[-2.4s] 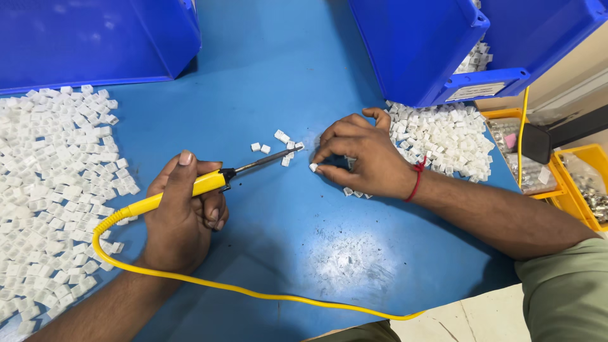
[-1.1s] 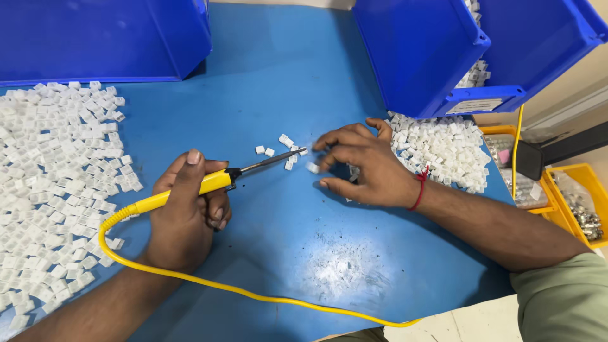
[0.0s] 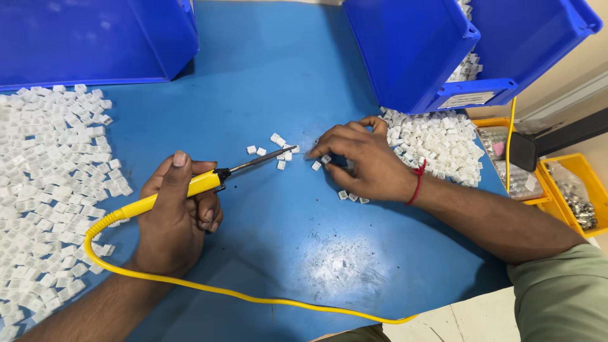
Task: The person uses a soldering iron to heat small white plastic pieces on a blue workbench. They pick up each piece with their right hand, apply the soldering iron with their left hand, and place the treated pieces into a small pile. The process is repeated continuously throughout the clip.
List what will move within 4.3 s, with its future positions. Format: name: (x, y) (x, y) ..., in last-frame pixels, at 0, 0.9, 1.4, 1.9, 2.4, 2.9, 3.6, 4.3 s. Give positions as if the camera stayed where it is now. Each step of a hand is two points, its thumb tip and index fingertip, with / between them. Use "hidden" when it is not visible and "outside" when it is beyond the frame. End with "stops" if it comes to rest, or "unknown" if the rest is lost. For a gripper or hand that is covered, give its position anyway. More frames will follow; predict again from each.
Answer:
yellow soldering iron: (199, 183) (220, 194) (223, 194) (205, 186) (205, 185) (217, 195) (207, 189) (198, 185)
left hand: (176, 156)/(210, 172) (213, 167)/(233, 186) (216, 169)/(236, 190) (188, 158)/(219, 176) (185, 159)/(218, 174) (204, 168)/(229, 189) (186, 160)/(216, 178) (169, 159)/(206, 173)
right hand: (328, 170)/(313, 161) (322, 174)/(317, 170) (321, 175)/(317, 170) (317, 177)/(314, 162) (315, 180)/(312, 171) (318, 178)/(321, 174) (318, 179)/(318, 161) (315, 183)/(321, 176)

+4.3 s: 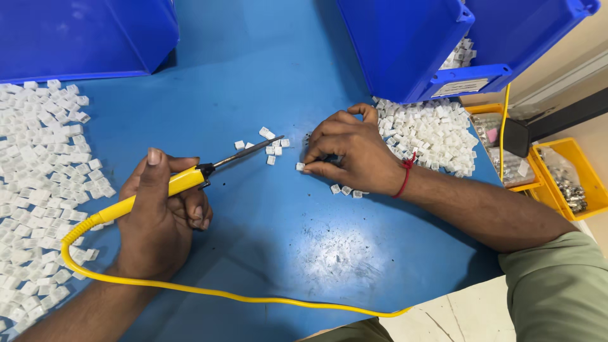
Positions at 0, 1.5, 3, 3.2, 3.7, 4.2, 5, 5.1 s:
yellow soldering iron: (183, 181) (184, 184) (203, 199) (195, 192) (189, 186) (201, 193) (207, 195) (202, 193)
small white plastic piece: (300, 166) (257, 175) stops
small white plastic piece: hidden (322, 156) (302, 172) (302, 171) stops
left hand: (150, 154)/(191, 167) (153, 158)/(190, 171) (190, 170)/(217, 192) (174, 160)/(207, 181) (163, 156)/(200, 174) (182, 163)/(213, 185) (191, 166)/(220, 189) (185, 164)/(216, 184)
right hand: (307, 175)/(312, 168) (314, 180)/(306, 157) (310, 179)/(310, 173) stops

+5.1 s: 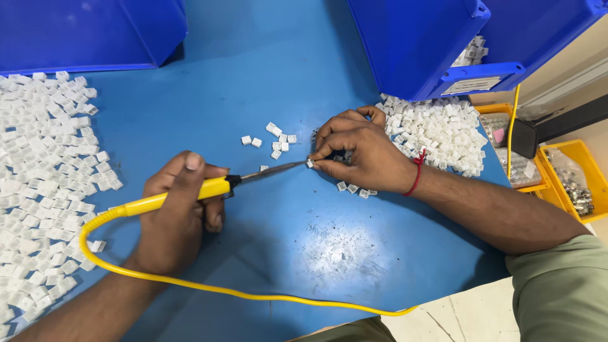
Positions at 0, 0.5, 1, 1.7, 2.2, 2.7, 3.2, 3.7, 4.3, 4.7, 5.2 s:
yellow soldering iron: (210, 188) (196, 179) (196, 180) (210, 187) (204, 184) (211, 193) (212, 193) (199, 183) stops
small white plastic piece: hidden hidden (324, 162) (318, 162) (312, 175) (316, 173) (314, 173) stops
left hand: (194, 158)/(223, 179) (169, 154)/(202, 169) (168, 153)/(204, 168) (192, 160)/(221, 177) (180, 157)/(215, 173) (198, 164)/(223, 185) (200, 163)/(225, 185) (178, 153)/(208, 171) stops
right hand: (317, 170)/(318, 166) (319, 187)/(313, 152) (332, 170)/(326, 162) (324, 169)/(323, 166) (318, 184)/(318, 176) (325, 181)/(326, 174) (324, 182)/(326, 175) (319, 182)/(321, 165) (321, 179)/(315, 173) stops

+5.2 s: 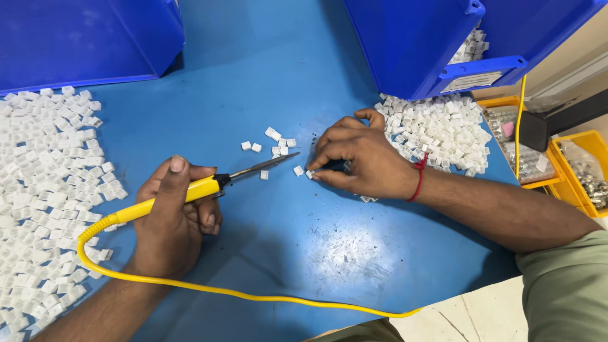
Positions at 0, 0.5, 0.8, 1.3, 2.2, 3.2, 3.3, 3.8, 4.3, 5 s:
yellow soldering iron: (199, 189) (209, 195) (210, 195) (199, 189) (195, 186) (209, 193) (208, 194) (212, 196) (197, 188) (205, 192)
small white plastic piece: (310, 174) (311, 172) (311, 172) (310, 172) (269, 165) stops
small white plastic piece: hidden hidden hidden hidden (330, 176) (311, 171) stops
left hand: (175, 162)/(209, 176) (192, 165)/(222, 186) (197, 167)/(224, 188) (179, 160)/(209, 177) (168, 159)/(204, 174) (193, 163)/(221, 187) (192, 164)/(222, 185) (202, 166)/(226, 189) (174, 159)/(208, 176) (185, 164)/(214, 182)
right hand: (317, 183)/(316, 175) (319, 181)/(322, 174) (320, 179)/(322, 175) (317, 183)/(318, 168) (342, 185)/(339, 174) (319, 175)/(317, 169) stops

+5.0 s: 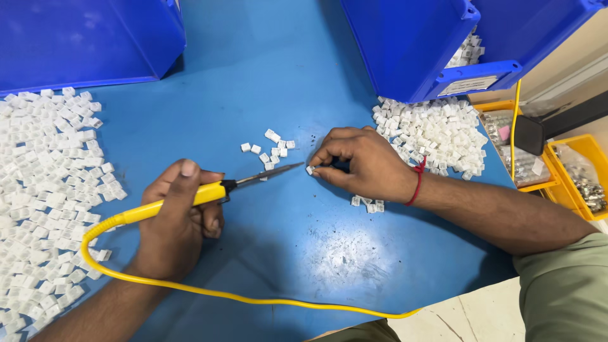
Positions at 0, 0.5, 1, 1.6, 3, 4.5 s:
small white plastic piece: hidden hidden hidden (332, 172) (312, 174) (313, 175)
left hand: (186, 165)/(215, 183) (203, 168)/(227, 189) (204, 170)/(227, 189) (168, 159)/(206, 176) (197, 168)/(225, 188) (201, 171)/(227, 191)
right hand: (317, 175)/(317, 167) (318, 174)/(319, 169) (317, 174)/(318, 169) (339, 179)/(327, 158) (318, 181)/(324, 175) (321, 182)/(322, 178)

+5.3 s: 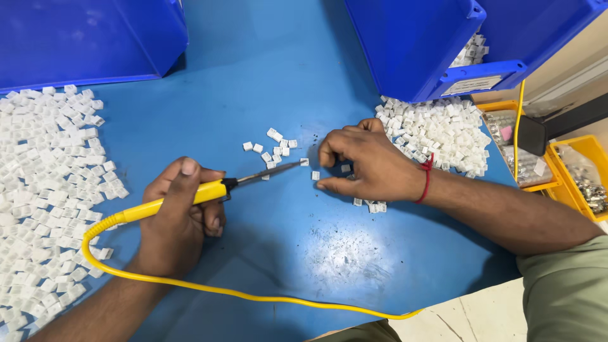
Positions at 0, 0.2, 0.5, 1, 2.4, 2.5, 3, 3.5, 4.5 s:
yellow soldering iron: (207, 191) (200, 188) (203, 189) (203, 189) (216, 197) (215, 197) (204, 190) (195, 185) (196, 185)
small white plastic piece: (315, 175) (302, 170) (287, 165) stops
small white plastic piece: (346, 168) (346, 168) (346, 168) (319, 174) (314, 172) (314, 171) (313, 172) (293, 160) (293, 160)
small white plastic piece: hidden hidden hidden hidden hidden hidden hidden (350, 175) (315, 175)
left hand: (189, 164)/(217, 182) (175, 164)/(209, 176) (180, 164)/(212, 177) (179, 161)/(214, 177) (207, 171)/(230, 191) (206, 171)/(231, 189) (183, 161)/(214, 179) (168, 160)/(204, 173) (168, 159)/(204, 175)
right hand: (323, 191)/(330, 171) (323, 202)/(315, 173) (354, 178)/(350, 158) (325, 181)/(313, 175) (322, 179)/(324, 175) (324, 178)/(323, 174) (320, 181)/(328, 175) (325, 182)/(323, 156) (312, 191)/(306, 170)

